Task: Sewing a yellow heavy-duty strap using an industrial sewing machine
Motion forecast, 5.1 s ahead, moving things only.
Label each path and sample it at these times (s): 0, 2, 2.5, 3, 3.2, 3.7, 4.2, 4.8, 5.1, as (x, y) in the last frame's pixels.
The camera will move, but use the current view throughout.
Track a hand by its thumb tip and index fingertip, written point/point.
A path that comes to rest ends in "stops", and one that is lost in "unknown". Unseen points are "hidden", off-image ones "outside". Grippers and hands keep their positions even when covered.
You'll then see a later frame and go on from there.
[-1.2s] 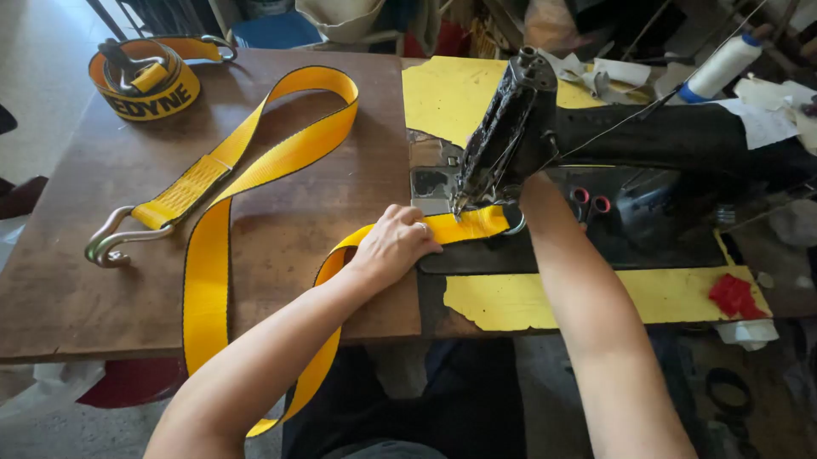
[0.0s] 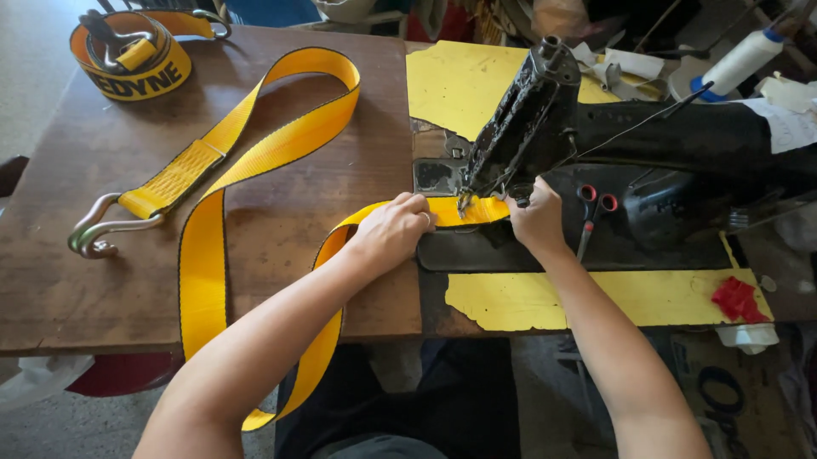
yellow webbing strap with metal hook and ring: (204, 223) (198, 223) (205, 228) (212, 221) (216, 217) (238, 224) (363, 205) (359, 200) (359, 198)
left hand: (425, 227)/(419, 233) (416, 217)/(427, 205) (417, 214)/(429, 203) (349, 217)/(379, 181) (344, 243)/(358, 201) (534, 344)/(539, 315) (452, 240)/(437, 211) (446, 238)/(433, 217) (445, 233)/(435, 213)

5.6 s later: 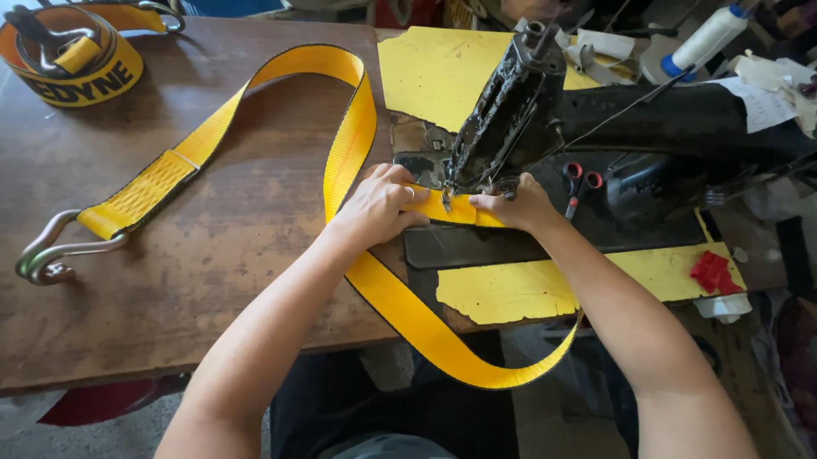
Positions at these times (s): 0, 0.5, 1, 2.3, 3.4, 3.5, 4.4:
yellow webbing strap with metal hook and ring: (337, 198) (338, 196) (338, 191) (334, 228) (232, 246) stops
left hand: (428, 224)/(424, 200) (429, 219)/(426, 191) (428, 212)/(426, 187) (442, 246)/(441, 214) (411, 240)/(410, 236) (404, 241)/(403, 235) (424, 235)/(424, 235)
right hand: (472, 204)/(487, 205) (495, 193)/(501, 189) (487, 188)/(504, 179) (468, 212)/(490, 215) (478, 163)/(490, 130) (486, 184)/(501, 149) (471, 240)/(468, 214)

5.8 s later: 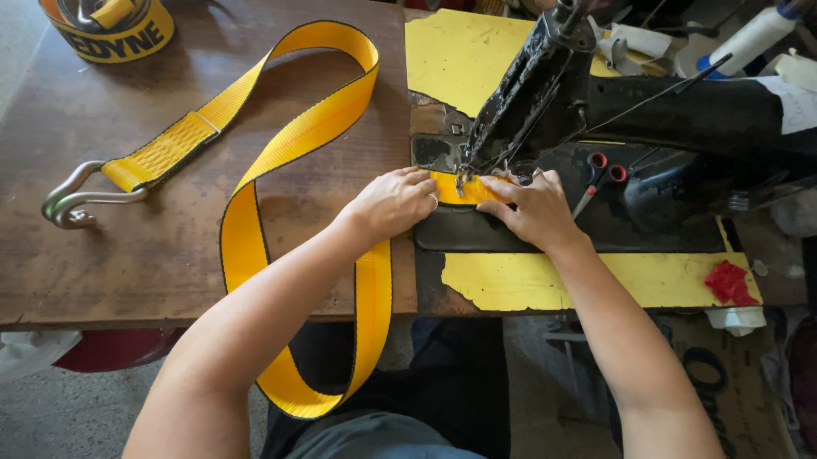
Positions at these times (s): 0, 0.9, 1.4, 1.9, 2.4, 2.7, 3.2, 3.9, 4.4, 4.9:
yellow webbing strap with metal hook and ring: (241, 213) (241, 213) (241, 215) (241, 214) (242, 215) (242, 214) (356, 199) (344, 187) (346, 187) (352, 185)
left hand: (432, 200)/(430, 205) (429, 191)/(429, 196) (432, 188)/(429, 193) (431, 189)/(429, 195) (385, 215)/(412, 175) (492, 314)/(474, 266) (447, 219)/(444, 208) (444, 220)/(443, 197) (445, 211)/(444, 189) (445, 204)/(444, 181)
right hand: (484, 209)/(486, 183) (484, 199)/(492, 180) (484, 194)/(500, 181) (473, 189)/(494, 179) (503, 167)/(518, 162) (489, 135)/(503, 128) (492, 169)/(505, 157) (489, 201)/(499, 205) (486, 187)/(499, 194) (495, 176)/(508, 177)

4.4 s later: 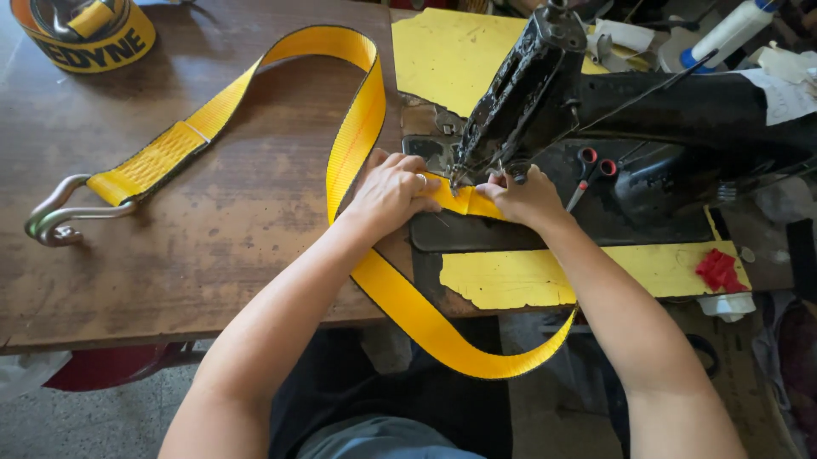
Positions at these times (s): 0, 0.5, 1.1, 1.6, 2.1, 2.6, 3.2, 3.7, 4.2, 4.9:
yellow webbing strap with metal hook and ring: (340, 189) (345, 187) (343, 181) (340, 176) (338, 194) (344, 201) (277, 223) (273, 222) stops
left hand: (440, 209)/(437, 187) (439, 202)/(437, 179) (440, 192)/(435, 168) (442, 185)/(437, 162) (463, 242)/(458, 219) (568, 269)/(531, 224) (442, 221)/(441, 223) (432, 219)/(429, 217) (438, 209)/(439, 216) (439, 200)/(435, 210)
right hand: (480, 184)/(493, 190) (488, 173)/(501, 172) (497, 169)/(503, 169) (491, 168)/(503, 165) (491, 182)/(516, 171) (502, 142)/(504, 143) (487, 131)/(487, 128) (490, 194)/(489, 179) (472, 225)/(475, 194) (473, 215)/(477, 189)

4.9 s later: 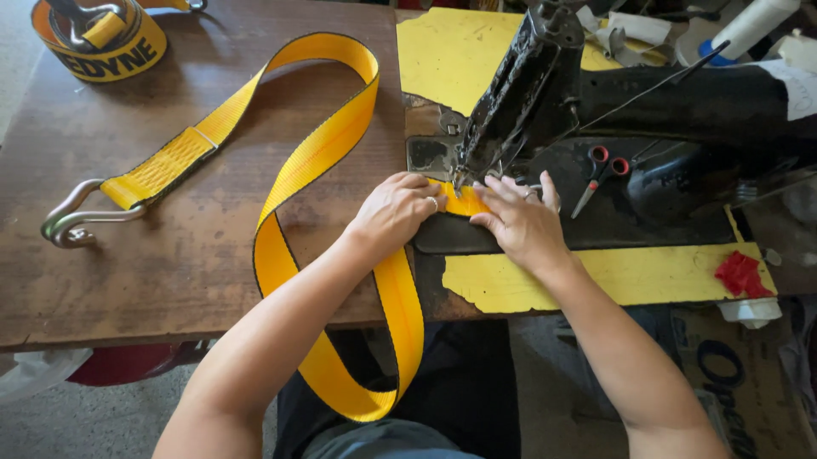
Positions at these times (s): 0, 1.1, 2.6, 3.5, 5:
yellow webbing strap with metal hook and ring: (269, 224) (265, 227) (264, 225) (265, 226) (323, 218)
left hand: (437, 202)/(434, 212) (438, 185)/(432, 196) (426, 181)/(440, 181) (415, 212)/(418, 210) (452, 230)/(441, 216)
right hand: (473, 217)/(477, 191) (474, 198)/(483, 180) (698, 195)/(758, 196) (469, 119)/(496, 135) (511, 102)/(477, 91)

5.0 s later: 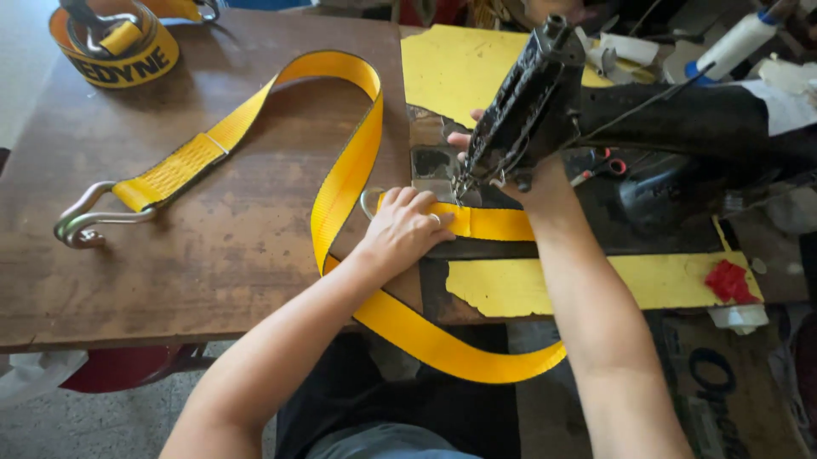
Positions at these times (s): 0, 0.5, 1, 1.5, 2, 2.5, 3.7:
yellow webbing strap with metal hook and ring: (328, 222) (331, 213) (331, 215) (334, 214) (336, 211) (342, 208) (346, 201)
left hand: (454, 234)/(443, 221) (451, 227)/(449, 209) (452, 227)/(450, 209) (452, 222)/(449, 205) (446, 212)/(440, 202) (446, 205)/(439, 195) (444, 192)/(450, 153)
right hand: (511, 113)/(478, 101) (510, 164)/(508, 161) (480, 198)/(489, 191) (478, 191)/(493, 187) (499, 189)/(507, 167) (494, 175)/(507, 150) (506, 179)/(512, 160)

